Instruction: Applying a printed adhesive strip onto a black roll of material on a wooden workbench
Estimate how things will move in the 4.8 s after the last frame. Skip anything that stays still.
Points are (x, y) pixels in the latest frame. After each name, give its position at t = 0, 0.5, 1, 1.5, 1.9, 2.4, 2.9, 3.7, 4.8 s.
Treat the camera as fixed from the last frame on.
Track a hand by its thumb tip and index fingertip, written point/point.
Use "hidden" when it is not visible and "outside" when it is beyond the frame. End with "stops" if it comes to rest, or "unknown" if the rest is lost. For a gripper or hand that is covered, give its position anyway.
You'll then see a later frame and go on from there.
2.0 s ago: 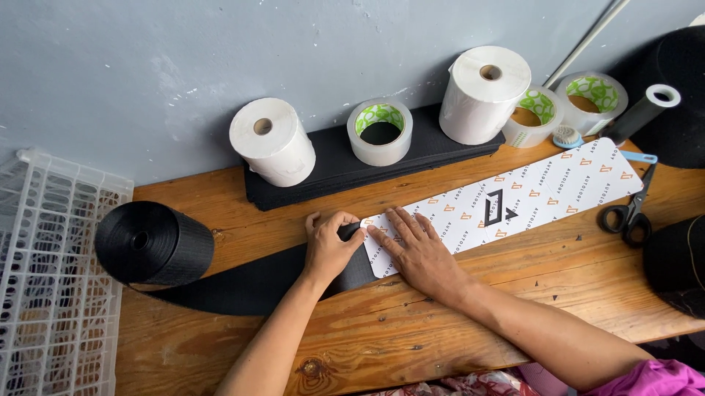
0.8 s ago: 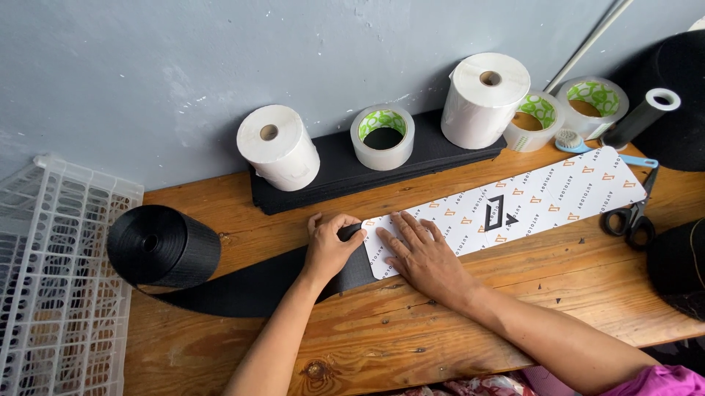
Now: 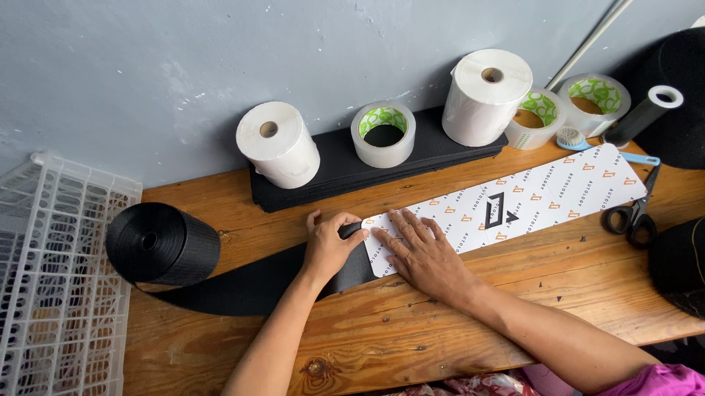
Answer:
white printed adhesive strip: (502, 210) (503, 208) (503, 209) (502, 210) (503, 210) (501, 210) (500, 211) (475, 210) (471, 210)
black material roll with unrolled length: (250, 285) (249, 288) (249, 287) (249, 286) (250, 286) (248, 289) (248, 290) (224, 296) (221, 296)
left hand: (365, 231)/(360, 223) (359, 226)/(361, 220) (357, 227)/(359, 221) (359, 228)/(359, 223) (360, 227)/(358, 223) (358, 228)/(357, 223) (360, 230)/(359, 225) (336, 225)/(335, 219) (335, 227)/(334, 219)
right hand: (390, 259)/(378, 233) (400, 262)/(372, 230) (399, 262)/(372, 229) (399, 264)/(370, 229) (399, 264)/(371, 230) (399, 266)/(369, 232) (397, 265)/(367, 232) (389, 261)/(385, 218) (508, 187)/(531, 162)

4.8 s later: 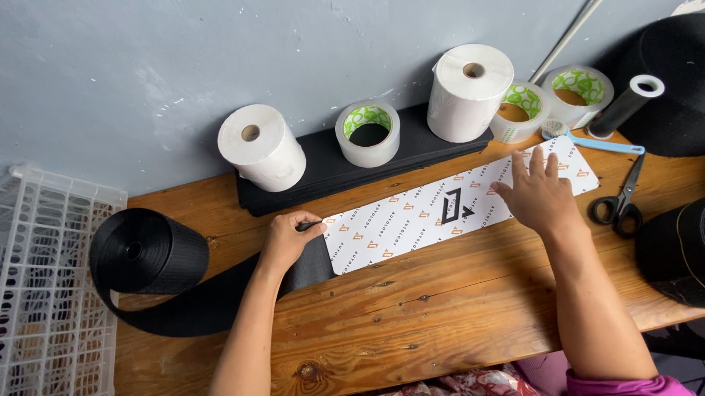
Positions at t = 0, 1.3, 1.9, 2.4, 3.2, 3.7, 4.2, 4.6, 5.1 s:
white printed adhesive strip: (459, 206) (443, 212) (442, 215) stops
black material roll with unrolled length: (211, 304) (199, 311) stops
left hand: (325, 228)/(323, 221) (311, 228)/(310, 226) (307, 229)/(308, 227) (305, 230)/(304, 229) stops
right hand: (495, 181)/(517, 156) (540, 181)/(573, 157) (564, 167)/(563, 179) (560, 176)/(559, 179) (558, 176)/(557, 184) (560, 174)/(559, 185) (560, 175)/(559, 184) (560, 176)/(561, 184) (561, 174)/(567, 187)

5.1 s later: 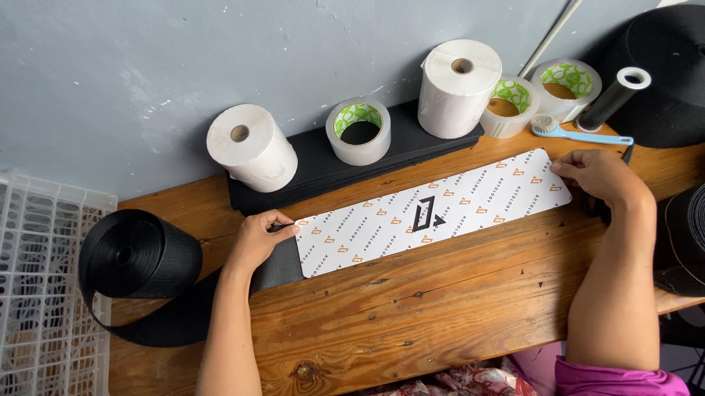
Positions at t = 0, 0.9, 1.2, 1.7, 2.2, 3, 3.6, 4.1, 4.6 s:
white printed adhesive strip: (432, 213) (458, 211) (465, 210) (464, 207) (464, 207) (470, 208) (479, 201) stops
black material roll with unrolled length: (189, 315) (208, 307) (214, 305) (217, 306) (218, 306) (222, 302) (233, 295) stops
left hand: (297, 228)/(295, 228) (323, 230)/(319, 232) (329, 233)/(326, 234) (331, 235)/(331, 230) (331, 236)/(331, 229) (332, 230)/(333, 224) (342, 226)/(341, 219) (336, 226)/(336, 224) (339, 228)/(340, 227)
right hand: (552, 166)/(558, 179) (579, 158)/(581, 164) (590, 154)/(609, 145) (362, 267)/(352, 224) (364, 267)/(347, 229) (367, 265)/(350, 228) (384, 262)/(359, 224) (386, 264)/(354, 231) (388, 265)/(354, 232)

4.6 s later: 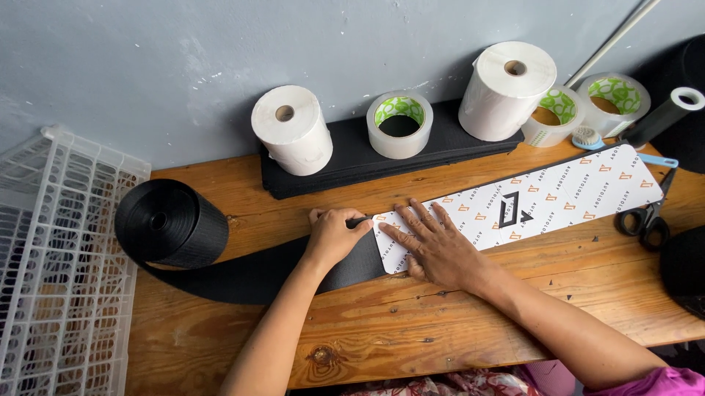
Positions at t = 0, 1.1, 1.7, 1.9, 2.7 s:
right hand: (414, 263)/(383, 227) (410, 257)/(381, 226) (396, 252)/(382, 225) stops

